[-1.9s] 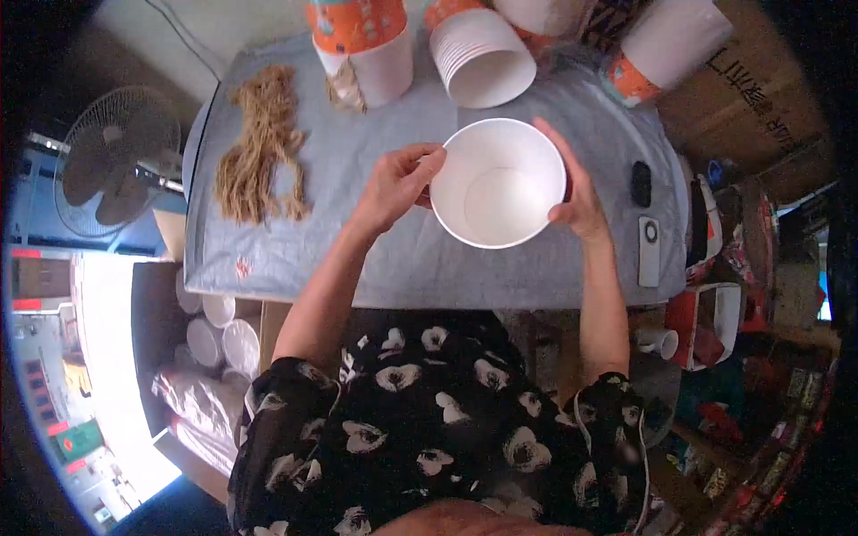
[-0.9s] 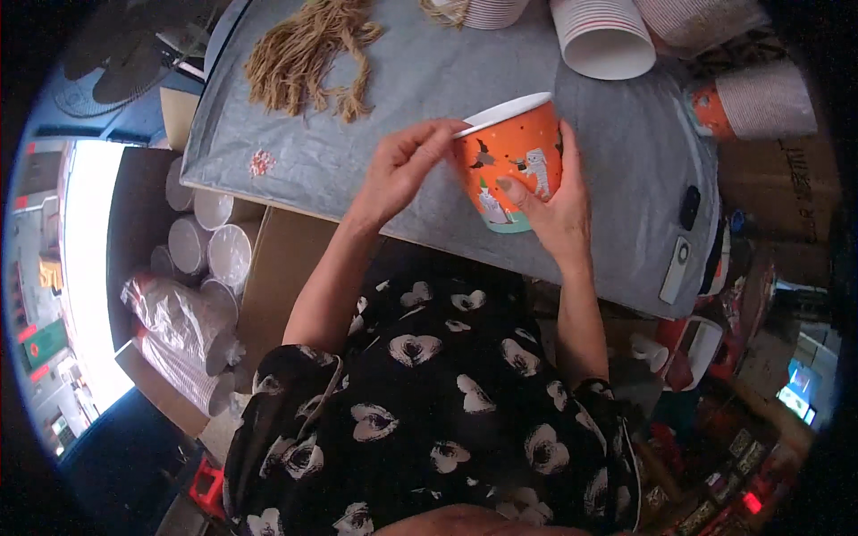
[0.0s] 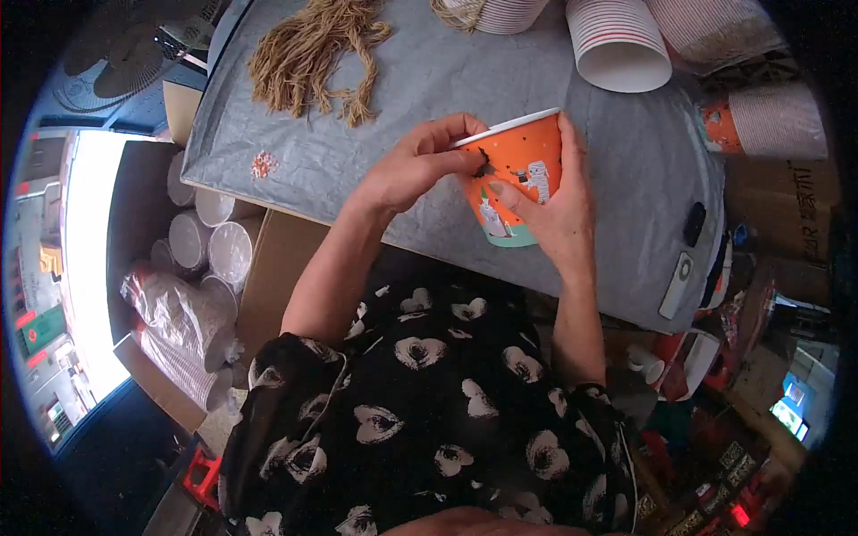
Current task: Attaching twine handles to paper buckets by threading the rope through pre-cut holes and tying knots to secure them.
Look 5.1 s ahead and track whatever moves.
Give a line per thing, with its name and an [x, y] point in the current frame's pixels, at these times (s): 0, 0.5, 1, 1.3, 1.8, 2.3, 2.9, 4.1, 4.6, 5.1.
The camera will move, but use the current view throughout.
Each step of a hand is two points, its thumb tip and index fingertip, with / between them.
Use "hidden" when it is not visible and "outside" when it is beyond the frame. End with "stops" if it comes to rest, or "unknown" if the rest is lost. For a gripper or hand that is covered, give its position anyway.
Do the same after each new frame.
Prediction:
orange Halloween paper bucket: [513, 177] [514, 172] [520, 170] [522, 174] [533, 176] [542, 191] [550, 178] [546, 175] stops
left hand: [483, 161]/[492, 148] [491, 145]/[490, 143] [487, 145]/[491, 137] [395, 137]/[404, 127] [249, 160]/[249, 159] [308, 159]/[312, 143] [515, 166]/[515, 163] [516, 145]/[525, 145] [511, 155]/[521, 145] [527, 145]/[520, 145]

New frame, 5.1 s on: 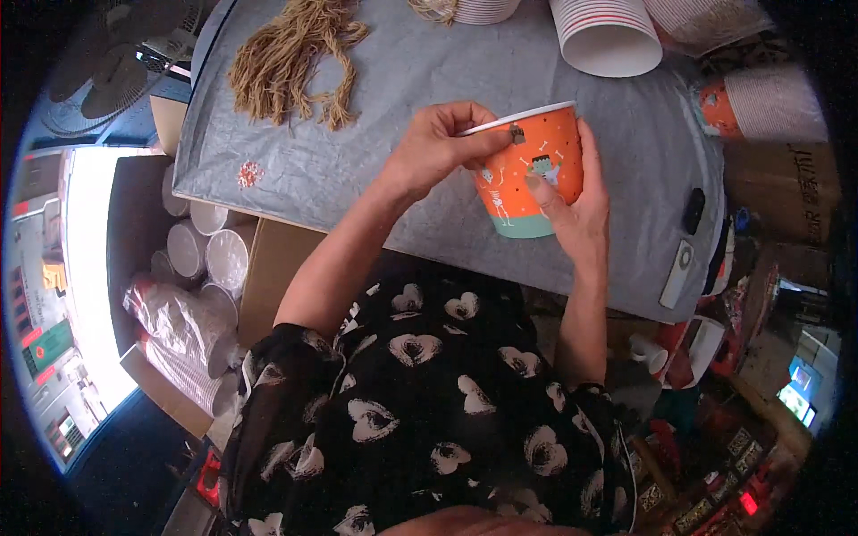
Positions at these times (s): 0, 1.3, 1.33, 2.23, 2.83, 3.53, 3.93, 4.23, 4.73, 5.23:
orange Halloween paper bucket: [526, 169] [563, 198] [567, 201] [507, 134] [473, 118] [495, 100] stops
strand of jute twine: hidden hidden hidden hidden hidden hidden hidden [342, 74] [425, 195] [464, 202]
left hand: [507, 139]/[501, 138] [404, 171]/[406, 161] [418, 168]/[420, 158] [254, 169]/[253, 167] [231, 168]/[227, 157] [349, 52]/[345, 49] [346, 59]/[339, 57] [362, 100]/[360, 101] [432, 212]/[425, 213] [412, 164]/[430, 159]
right hand: [532, 178]/[578, 126] [583, 250]/[612, 205] [578, 260]/[608, 213] [573, 189]/[601, 147] [530, 183]/[533, 160] [473, 216]/[473, 204] [477, 194]/[482, 177] [475, 194]/[475, 180] [437, 196]/[427, 202] [519, 249]/[513, 252]

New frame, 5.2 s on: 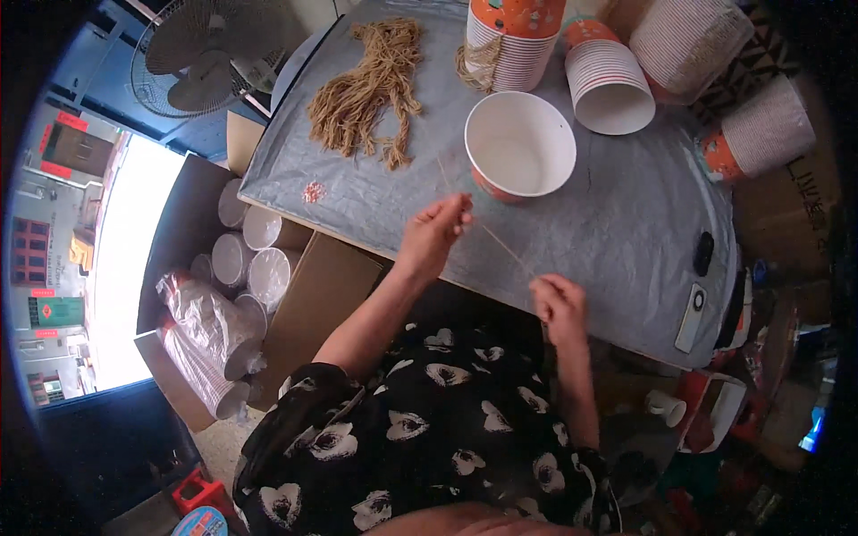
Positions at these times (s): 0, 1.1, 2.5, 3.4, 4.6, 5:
orange Halloween paper bucket: [520, 146] [520, 146] [518, 179] [527, 205] [529, 204] [538, 191]
strand of jute twine: [493, 237] [516, 231] [539, 221] [529, 252] [527, 258] [521, 233]
left hand: [454, 199]/[467, 199] [502, 230]/[500, 225] [463, 227]/[481, 215] [473, 259]/[489, 244] [477, 256]/[492, 240] [502, 242]/[515, 226]
right hand: [539, 283]/[534, 287] [573, 263]/[579, 235] [550, 216]/[551, 220] [537, 253]/[543, 258] [538, 256]/[543, 259] [531, 241]/[535, 243]

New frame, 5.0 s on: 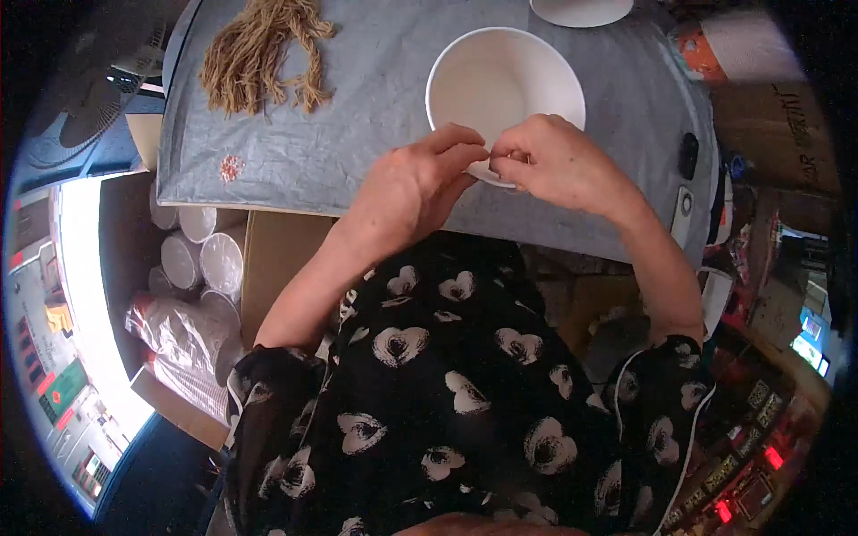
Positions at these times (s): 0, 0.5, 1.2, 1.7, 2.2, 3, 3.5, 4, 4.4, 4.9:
orange Halloween paper bucket: [505, 106] [493, 86] [477, 73] [440, 57] stops
strand of jute twine: [489, 158] [514, 139] [494, 145] [533, 165] [555, 128] [529, 144] [526, 113] [512, 123] [509, 124] [513, 136]
left hand: [467, 176]/[481, 154] [477, 158]/[503, 150] [465, 143]/[484, 135] [526, 144]/[540, 133] [536, 127]/[535, 141] [515, 140]/[513, 126] [494, 116]/[490, 113] [502, 121]/[503, 115] [501, 122]/[502, 120] [504, 134]/[504, 130]
right hand: [504, 167]/[508, 167] [525, 141]/[514, 126] [500, 161]/[499, 157] [554, 179]/[557, 170] [575, 132]/[570, 132] [533, 127]/[526, 133] [555, 119]/[546, 113] [516, 136]/[522, 124] [519, 138]/[524, 130] [524, 129]/[516, 134]

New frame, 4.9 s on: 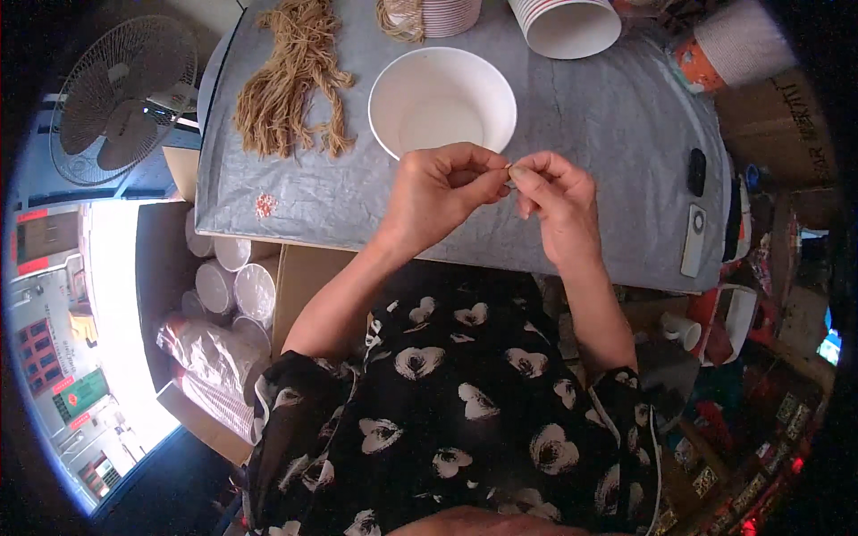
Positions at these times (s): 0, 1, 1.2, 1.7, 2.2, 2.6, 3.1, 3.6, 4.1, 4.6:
orange Halloween paper bucket: [442, 109] [442, 109] [442, 109] [442, 109] [442, 109] [442, 109] [442, 109] [448, 111] [416, 108] [416, 108]
strand of jute twine: [509, 174] [506, 193] [510, 195] [508, 187] [508, 180] [515, 170] [529, 170] [609, 164] [581, 145] [586, 144]
left hand: [501, 174]/[502, 169] [496, 183]/[493, 178] [496, 184]/[493, 179] [495, 184]/[494, 179] [486, 184]/[488, 161] [488, 181]/[491, 159] [506, 168]/[508, 161] [476, 174]/[477, 164] [525, 173]/[523, 157] [488, 186]/[485, 185]
right hand: [518, 168]/[513, 173] [510, 182]/[506, 180] [513, 181]/[505, 174] [513, 176]/[505, 174] [520, 169]/[510, 173] [530, 157]/[524, 163] [543, 177]/[546, 178] [645, 170]/[635, 162] [638, 154]/[614, 152] [629, 157]/[615, 160]

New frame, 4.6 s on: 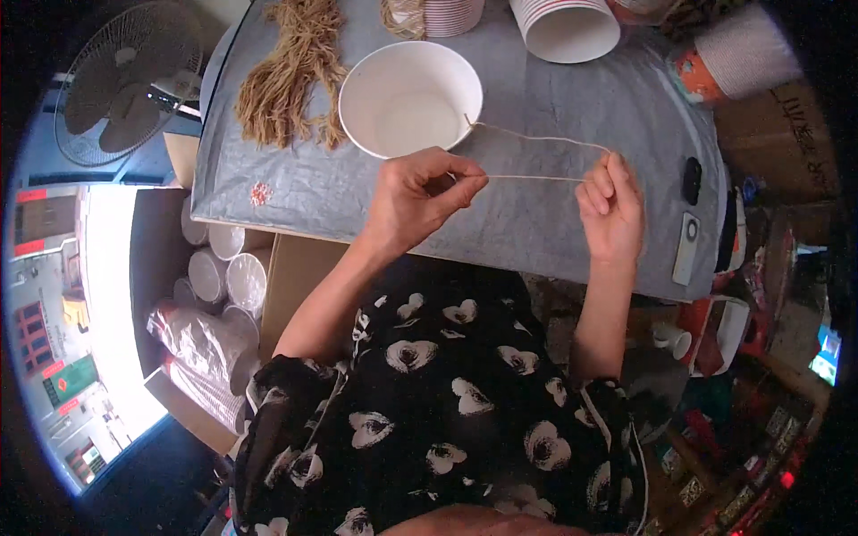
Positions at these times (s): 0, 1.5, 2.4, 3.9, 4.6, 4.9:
orange Halloween paper bucket: [410, 102] [427, 101] [422, 145] [424, 132] [421, 119] [428, 123]
strand of jute twine: [576, 143] [451, 40] [423, 189] [433, 116] [412, 116] [424, 126]
left hand: [478, 181]/[475, 180] [426, 176]/[424, 145] [400, 218]/[400, 206] [402, 204]/[418, 191] [425, 186]/[441, 173] [431, 191]/[436, 179]
right hand: [620, 158]/[606, 161] [481, 36]/[473, 28] [431, 181]/[447, 180] [435, 187]/[443, 187] [451, 189]/[444, 187] [466, 192]/[459, 187]

